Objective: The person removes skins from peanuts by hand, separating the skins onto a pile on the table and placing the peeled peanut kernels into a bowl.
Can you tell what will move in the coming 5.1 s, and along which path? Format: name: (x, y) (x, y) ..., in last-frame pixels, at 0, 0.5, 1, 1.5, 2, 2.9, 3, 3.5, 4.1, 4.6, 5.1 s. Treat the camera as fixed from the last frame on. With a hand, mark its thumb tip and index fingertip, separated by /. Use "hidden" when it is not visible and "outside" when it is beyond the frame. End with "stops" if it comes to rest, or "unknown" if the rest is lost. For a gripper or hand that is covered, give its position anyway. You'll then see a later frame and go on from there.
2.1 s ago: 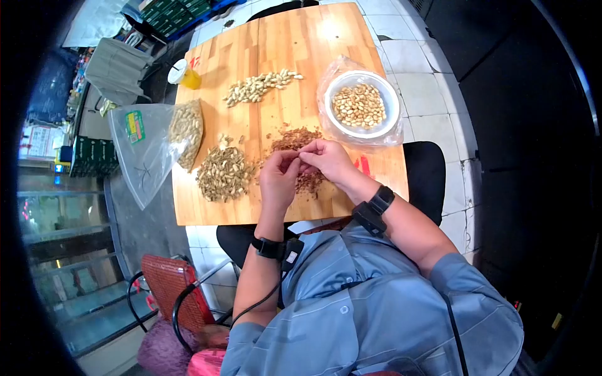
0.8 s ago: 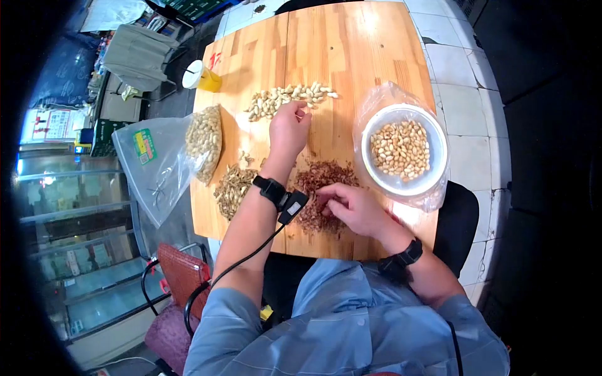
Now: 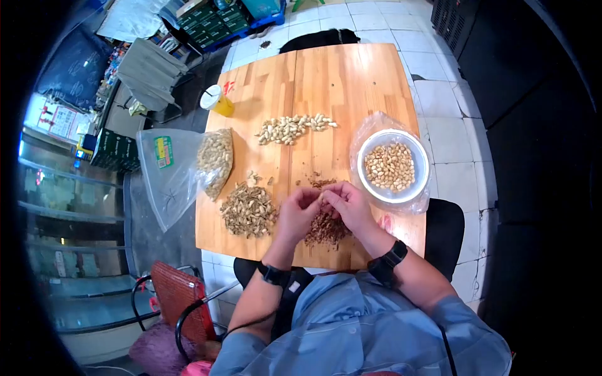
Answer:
peanut: (322, 193) (313, 228) (299, 233) (302, 229) (308, 233) (319, 222) (323, 223) (322, 221) (319, 223) (319, 225) (327, 223)
left hand: (321, 198)/(320, 194) (312, 232)/(315, 229) (299, 237)/(307, 234) (308, 231)/(315, 231) (311, 233)/(318, 237) (317, 229)/(318, 228) (318, 230)/(318, 226) (288, 223)/(287, 219) (294, 227)/(293, 218) (318, 228)/(319, 224) (325, 228)/(324, 225)
right hand: (328, 193)/(325, 189) (315, 224)/(317, 223) (301, 229)/(296, 228) (300, 225)/(289, 228) (304, 229)/(294, 234) (324, 223)/(314, 216) (327, 225)/(316, 218) (325, 219)/(320, 219) (321, 223)/(319, 222) (322, 223)/(322, 223) (330, 222)/(327, 222)

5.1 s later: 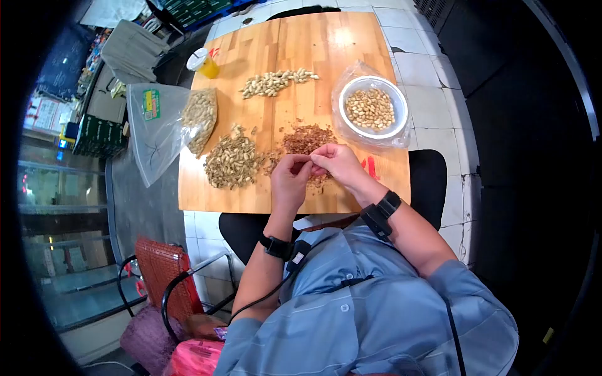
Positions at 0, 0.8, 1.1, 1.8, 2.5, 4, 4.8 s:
peanut: hidden hidden hidden hidden hidden (304, 142) (286, 163)
left hand: (310, 163)/(309, 160) (330, 115)/(330, 111) (309, 158)/(309, 154) (309, 161)/(309, 156) (358, 111)/(359, 106) (298, 144)/(299, 143) (285, 166)/(289, 165)
right hand: (314, 156)/(312, 157) (329, 150)/(322, 151) (317, 153)/(315, 158) (314, 157)/(312, 158) (327, 145)/(323, 137) (310, 141)/(309, 140) (290, 162)/(290, 162)

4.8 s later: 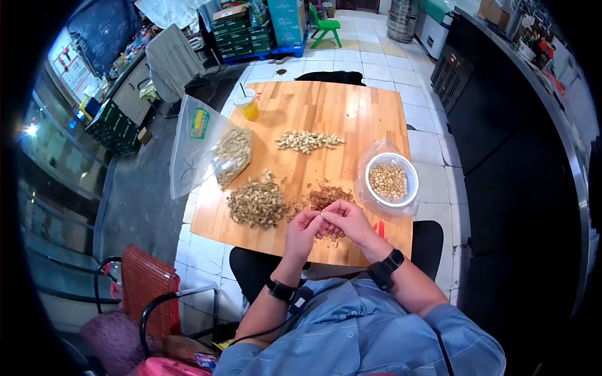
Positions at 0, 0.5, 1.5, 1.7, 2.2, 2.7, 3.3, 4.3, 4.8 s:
peanut: (322, 213) (319, 215) (325, 208) (325, 210) (332, 212) (336, 209) (341, 209) (337, 205) (334, 209)
left hand: (319, 216)/(322, 216) (319, 219)/(325, 220) (332, 212)/(338, 212) (331, 214)/(337, 213) (332, 214)/(338, 216) (333, 211)/(339, 213) (341, 210)/(339, 210) (312, 205)/(310, 200) (334, 214)/(333, 210)
right hand: (326, 214)/(325, 214) (324, 213)/(318, 216) (327, 201)/(319, 203) (328, 204)/(318, 206) (338, 204)/(324, 209) (342, 206)/(327, 207) (341, 211)/(332, 203) (340, 204)/(337, 206) (337, 208)/(332, 209)

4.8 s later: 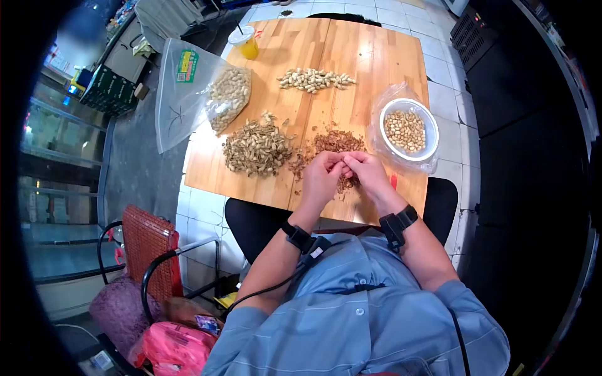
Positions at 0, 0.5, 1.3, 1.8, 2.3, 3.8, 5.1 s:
peanut: hidden hidden hidden hidden hidden (341, 79) (325, 172)
left hand: (342, 163)/(341, 159) (342, 163)/(341, 161) (343, 156)/(341, 151) (339, 165)/(340, 164) (345, 163)/(345, 163) (344, 86)/(342, 82) (327, 178)/(328, 174)
right hand: (346, 156)/(340, 157) (348, 159)/(345, 162) (353, 158)/(347, 159) (345, 160)/(342, 163) (353, 158)/(350, 161) (359, 152)/(348, 144) (330, 169)/(330, 170)

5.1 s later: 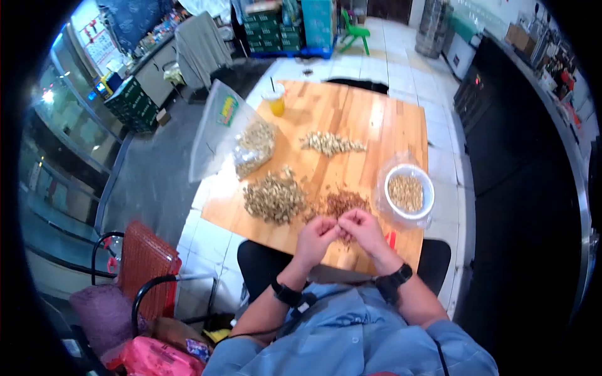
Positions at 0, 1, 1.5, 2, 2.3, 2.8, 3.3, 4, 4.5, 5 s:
peanut: (338, 223) (330, 219) (334, 215) (334, 219) (340, 219) (345, 212) (349, 210) (352, 211) (347, 216) (357, 218)
left hand: (339, 228)/(339, 225) (328, 223)/(335, 224) (341, 220)/(347, 220) (340, 224)/(344, 224) (340, 221)/(344, 222) (342, 214)/(347, 214) (346, 212)/(349, 212) (352, 212)/(354, 215) (338, 210)/(345, 213) (304, 196)/(300, 188)
right hand: (342, 220)/(342, 221) (333, 218)/(324, 220) (338, 208)/(327, 211) (340, 215)/(329, 216) (345, 213)/(333, 214) (351, 208)/(342, 204) (354, 211)/(347, 204) (356, 218)/(348, 209) (357, 217)/(348, 207) (363, 207)/(349, 205)

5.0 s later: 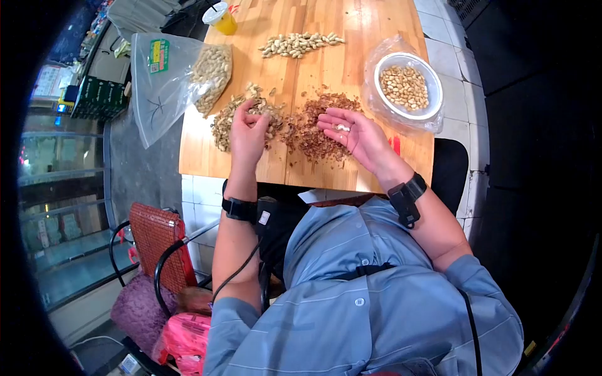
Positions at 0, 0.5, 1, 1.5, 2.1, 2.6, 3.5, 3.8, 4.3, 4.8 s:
peanut: (342, 128) (344, 129) (338, 126) (332, 124) (332, 128) (335, 129) (334, 131) (338, 124) (342, 124) (384, 83)
left hand: (268, 114)/(262, 106) (340, 131)/(340, 123) (299, 120)/(296, 120) (302, 132)/(302, 125) (330, 132)/(329, 127) (332, 134)/(331, 128) (332, 134)/(330, 131) (337, 130)/(334, 126) (341, 128)/(338, 124) (382, 82)/(380, 80)
right hand: (348, 112)/(329, 112) (352, 107)/(328, 115) (340, 124)/(331, 118) (335, 125)/(333, 127) (335, 128)/(333, 129) (340, 128)/(335, 129) (339, 128)/(336, 130) (342, 126)/(338, 126) (347, 125)/(344, 125) (356, 113)/(349, 116)

